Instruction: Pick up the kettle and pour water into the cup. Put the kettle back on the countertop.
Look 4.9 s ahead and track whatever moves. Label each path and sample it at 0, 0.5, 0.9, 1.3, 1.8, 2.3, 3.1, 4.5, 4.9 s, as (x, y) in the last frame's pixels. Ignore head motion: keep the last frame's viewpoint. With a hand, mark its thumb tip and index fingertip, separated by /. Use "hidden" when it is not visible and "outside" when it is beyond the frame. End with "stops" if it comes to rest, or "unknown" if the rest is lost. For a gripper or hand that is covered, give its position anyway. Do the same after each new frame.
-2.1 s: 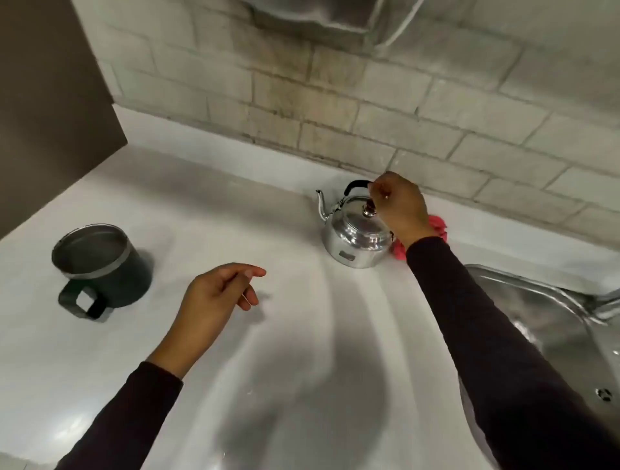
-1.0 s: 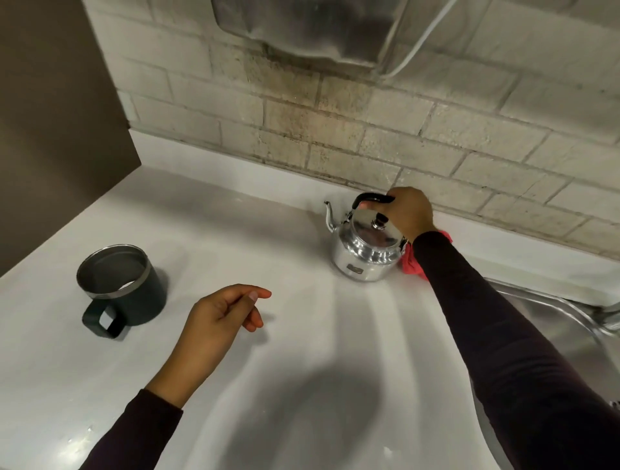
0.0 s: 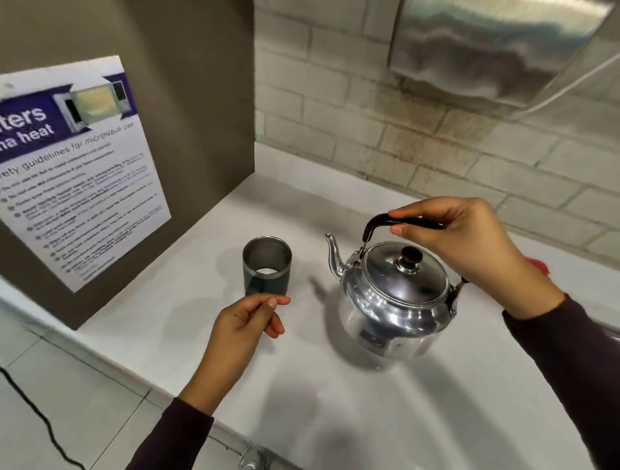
silver kettle with black handle: (397, 300) (370, 285) (392, 283) (405, 281) (417, 282) (421, 280) (424, 277) (473, 293) (463, 263)
left hand: (271, 298)/(291, 300) (244, 292)/(261, 291) (239, 287)/(256, 288) (242, 284)/(259, 284) (244, 284)/(260, 284) (245, 283)/(262, 283) (246, 281)/(263, 282) (366, 280)/(385, 284) (400, 290)/(420, 294)
right hand: (390, 230)/(388, 214) (318, 218)/(309, 210) (312, 220)/(308, 218) (318, 219)/(315, 214) (322, 217)/(318, 212) (322, 218)/(319, 212) (325, 214)/(323, 208) (506, 210)/(528, 245) (496, 228)/(502, 234)

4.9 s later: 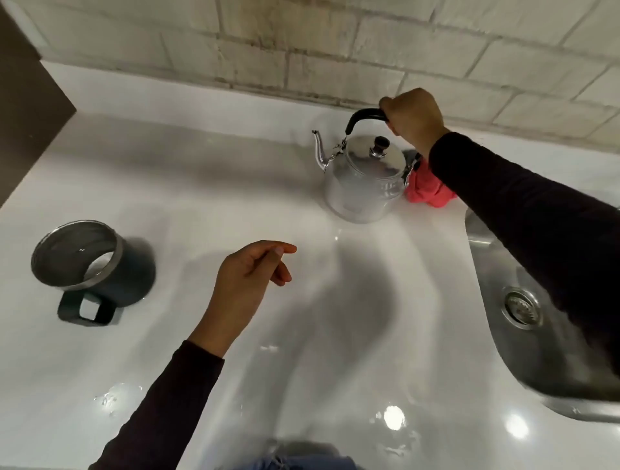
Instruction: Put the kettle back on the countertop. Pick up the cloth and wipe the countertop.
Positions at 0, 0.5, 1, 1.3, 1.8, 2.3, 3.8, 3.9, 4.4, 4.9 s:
silver kettle with black handle: (365, 177) (356, 168) stops
dark green metal mug: (94, 268) (94, 268) (94, 268) (94, 268) (94, 268) (94, 268) (80, 263) (81, 262) (4, 246) outside
red cloth: (428, 187) (428, 187) (428, 187) (428, 187) (457, 180) (462, 233) (238, 236) (209, 243) (240, 262) (119, 296)
left hand: (276, 247)/(297, 248) (281, 253)/(302, 254) (368, 238)/(384, 248) (426, 204)/(433, 205) (460, 149)/(441, 156) (468, 145)/(467, 169) (94, 289)/(85, 318) (92, 286)/(81, 316) (19, 270)/outside outside
right hand: (393, 125)/(399, 132) (376, 95)/(378, 118) (453, 226)/(443, 228) (491, 273)/(484, 271) (505, 281)/(494, 278) (487, 254)/(473, 251) (222, 237)/(226, 217) (198, 245)/(195, 226) (232, 265)/(230, 243) (92, 289)/(97, 299)

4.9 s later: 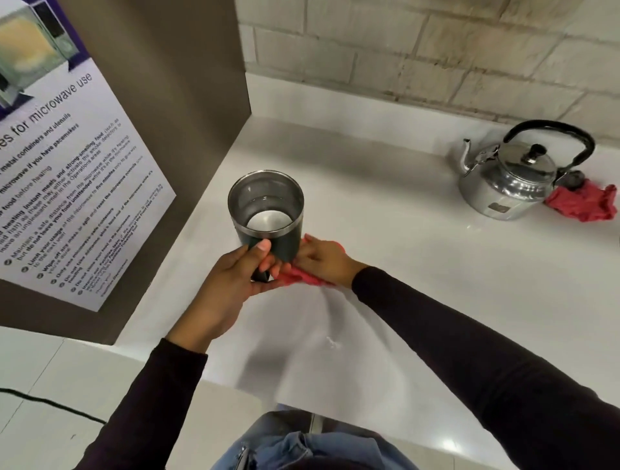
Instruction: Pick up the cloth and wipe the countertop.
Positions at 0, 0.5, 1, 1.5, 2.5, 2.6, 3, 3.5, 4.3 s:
dark green metal mug: (267, 214) (275, 224) (270, 220) (266, 210) (311, 240) (311, 240) (314, 242) (318, 247) (318, 247)
red cloth: (310, 268) (404, 304) (342, 314) (296, 311) (402, 313) (387, 300) (410, 310) (607, 303) (567, 193)
left hand: (265, 236)/(266, 269) (273, 247)/(271, 277) (267, 245)/(263, 275) (260, 237)/(256, 267) (309, 261)/(305, 286) (310, 260)/(311, 285) (303, 271)/(307, 299) (512, 276)/(514, 304) (506, 247)/(515, 272)
right hand: (293, 259)/(288, 269) (402, 298)/(397, 277) (355, 317)/(360, 291) (278, 325)/(269, 303) (392, 317)/(387, 303) (393, 309)/(387, 296) (418, 313)/(407, 298) (618, 306)/(614, 296) (569, 191)/(559, 183)

